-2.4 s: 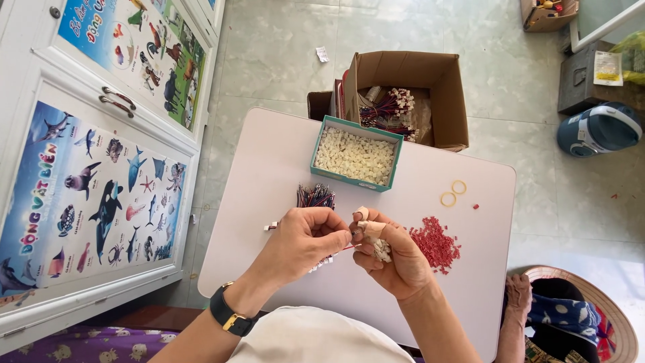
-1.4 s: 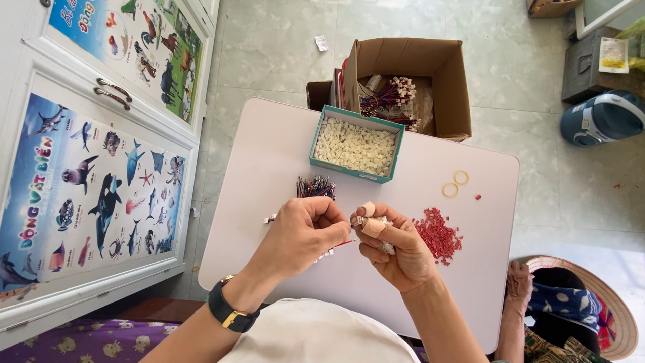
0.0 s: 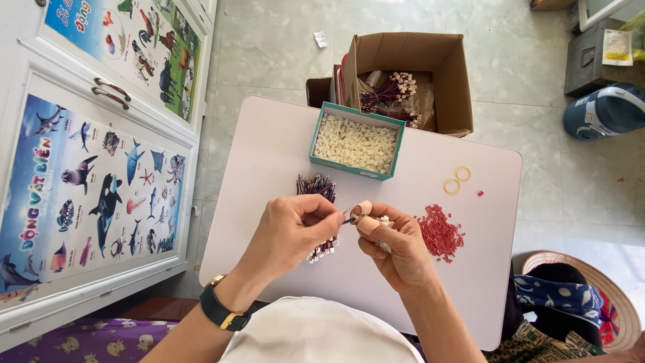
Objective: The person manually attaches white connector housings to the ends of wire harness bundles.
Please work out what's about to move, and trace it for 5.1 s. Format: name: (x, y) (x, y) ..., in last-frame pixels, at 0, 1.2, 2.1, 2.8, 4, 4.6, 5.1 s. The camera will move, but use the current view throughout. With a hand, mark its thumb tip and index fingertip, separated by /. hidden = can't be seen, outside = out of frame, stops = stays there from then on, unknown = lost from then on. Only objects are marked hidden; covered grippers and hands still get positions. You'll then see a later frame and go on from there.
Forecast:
bunch of red, blue and black wires with white connectors: (341, 223) (335, 234) (325, 207) (335, 197) (335, 201) (334, 197) (338, 215)
handful of white connector housings: (384, 236) (371, 250) (365, 248) (390, 231) (393, 231) (384, 236) (388, 236)
left hand: (339, 217)/(338, 225) (339, 244)/(335, 237) (333, 214)/(333, 216) (351, 209)/(350, 215) (350, 214)/(344, 222) (347, 212)/(338, 219) (353, 215)/(346, 209)
right hand: (366, 220)/(361, 212) (359, 229)/(352, 240) (336, 247)/(335, 251) (379, 204)/(360, 197) (376, 208)/(363, 199) (366, 209)/(356, 202) (375, 205)/(364, 200)

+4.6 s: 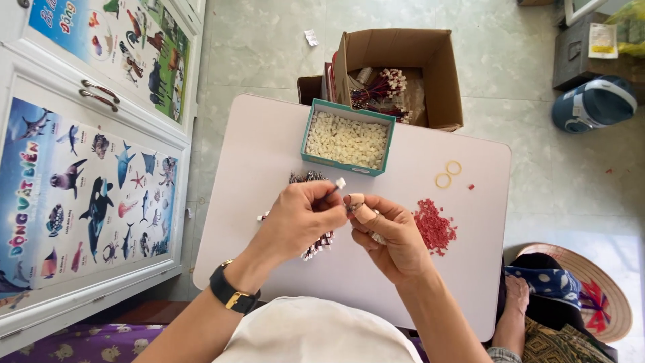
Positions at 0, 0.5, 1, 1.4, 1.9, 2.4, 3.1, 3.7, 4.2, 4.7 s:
bunch of red, blue and black wires with white connectors: (329, 198) (332, 216) (323, 198) (325, 200) (298, 221) (263, 179) (304, 207) (281, 183) (312, 208) (313, 207)
handful of white connector housings: (379, 235) (384, 236) (384, 236) (377, 238) (367, 237) (364, 246) hidden hidden (385, 241) (383, 239)
left hand: (342, 212)/(333, 220) (347, 215)/(341, 209) (342, 216)/(334, 219) (342, 212)/(335, 217) (307, 222)/(299, 216) (269, 180)/(264, 170) (331, 212)/(330, 208) (308, 174)/(312, 178) (340, 217)/(343, 224) (342, 216)/(342, 225)
right hand: (361, 209)/(351, 202) (370, 205)/(359, 200) (370, 211)/(361, 201) (361, 211)/(350, 204) (358, 208)/(343, 213) (349, 218)/(335, 223) (345, 219)/(333, 222) (331, 236)/(320, 240) (367, 204)/(357, 204) (364, 205)/(353, 208)

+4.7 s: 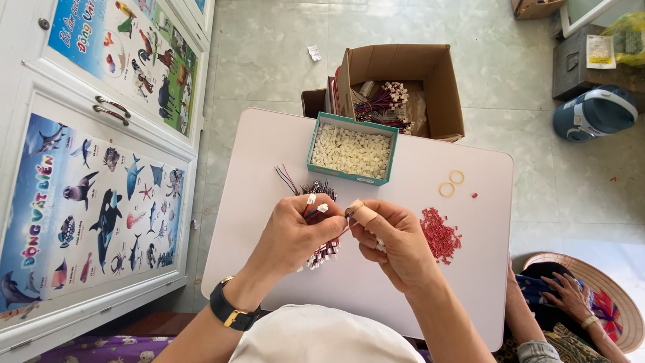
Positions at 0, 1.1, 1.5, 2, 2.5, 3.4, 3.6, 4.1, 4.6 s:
bunch of red, blue and black wires with white connectors: (313, 214) (322, 219) (321, 217) (319, 229) (312, 218) (281, 194) (301, 223) (298, 227) (281, 200)
handful of white connector housings: (381, 244) (383, 249) (378, 244) (380, 253) (382, 250) (376, 244) (376, 240) (355, 258) hidden
left hand: (341, 222)/(341, 231) (344, 232)/(327, 243) (343, 229)/(332, 237) (346, 228)/(346, 226) (338, 230)/(333, 237) (294, 197)/(299, 211) (312, 229)/(299, 228) (322, 231)/(320, 233) (303, 198)/(301, 204)
right hand: (362, 211)/(352, 214) (368, 221)/(353, 216) (360, 224)/(351, 218) (366, 223)/(355, 217) (365, 228)/(356, 222) (357, 213)/(346, 209) (366, 209)/(351, 212) (334, 232)/(327, 239) (326, 234)/(322, 239)

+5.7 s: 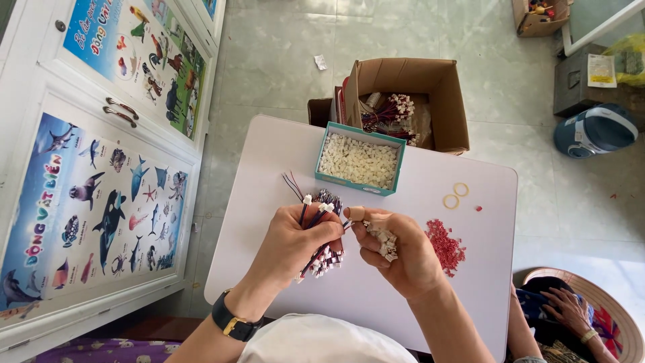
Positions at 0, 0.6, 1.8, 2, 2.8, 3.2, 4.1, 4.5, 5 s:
bunch of red, blue and black wires with white connectors: (313, 218) (318, 215) (319, 213) (319, 221) (316, 221) (307, 216) (315, 220) (313, 223) (308, 205)
handful of white connector housings: (383, 241) (383, 246) (377, 238) (376, 239) (377, 244) (367, 239) hidden hidden hidden
left hand: (338, 225)/(337, 232) (337, 228)/(335, 237) (337, 228)/(334, 238) (341, 229)/(333, 238) (338, 232)/(329, 238) (332, 227)/(327, 231) (330, 233)/(325, 236) (333, 232)/(333, 236) (328, 206)/(330, 209)
right hand: (374, 215)/(351, 217) (362, 217)/(347, 214) (358, 222)/(350, 220) (357, 222)/(349, 218) (359, 224)/(351, 220) (350, 224)/(342, 222) (340, 235)/(333, 249) (336, 242)/(331, 248) (333, 259)/(331, 261)

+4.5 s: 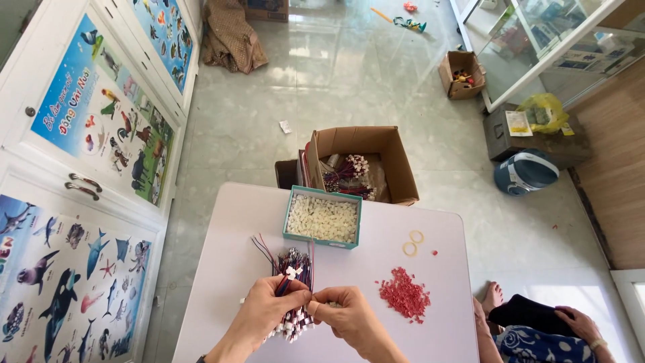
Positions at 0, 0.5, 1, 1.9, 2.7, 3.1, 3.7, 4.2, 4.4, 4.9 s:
bunch of red, blue and black wires with white connectors: (286, 283) (279, 267) (291, 280) (295, 281) (294, 282) (296, 282) (297, 281) (297, 281) (295, 282) (292, 278)
left hand: (306, 291)/(306, 295) (297, 266)/(299, 269) (319, 283)/(321, 288) (322, 293)/(318, 301) (321, 293)/(317, 301) (323, 295)/(318, 304) (321, 295)/(319, 303) (320, 299)/(318, 305) (318, 298)/(317, 305) (316, 295)/(313, 302)
right hand: (310, 301)/(306, 308) (307, 320)/(306, 322) (332, 267)/(325, 275) (344, 274)/(333, 271) (344, 280)/(336, 274) (340, 280)/(333, 279) (343, 283)/(337, 281) (340, 287)/(337, 282) stops

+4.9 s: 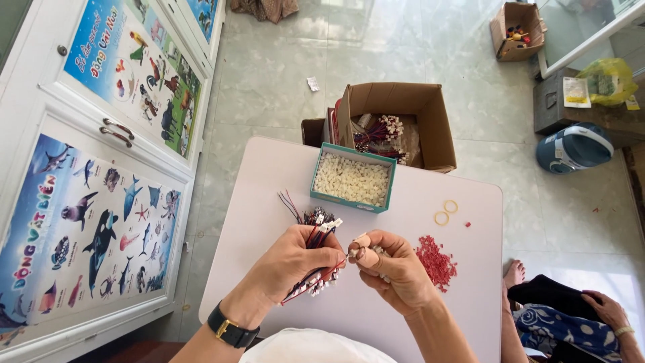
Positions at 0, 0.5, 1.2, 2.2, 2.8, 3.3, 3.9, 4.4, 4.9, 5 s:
bunch of red, blue and black wires with white connectors: (319, 237) (320, 236) (318, 238) (315, 247) (322, 245) (315, 240) (326, 248) (329, 248) stops
handful of white connector housings: (380, 260) (380, 259) (374, 262) (375, 271) (369, 267) (371, 262) (371, 262) (377, 274) stops

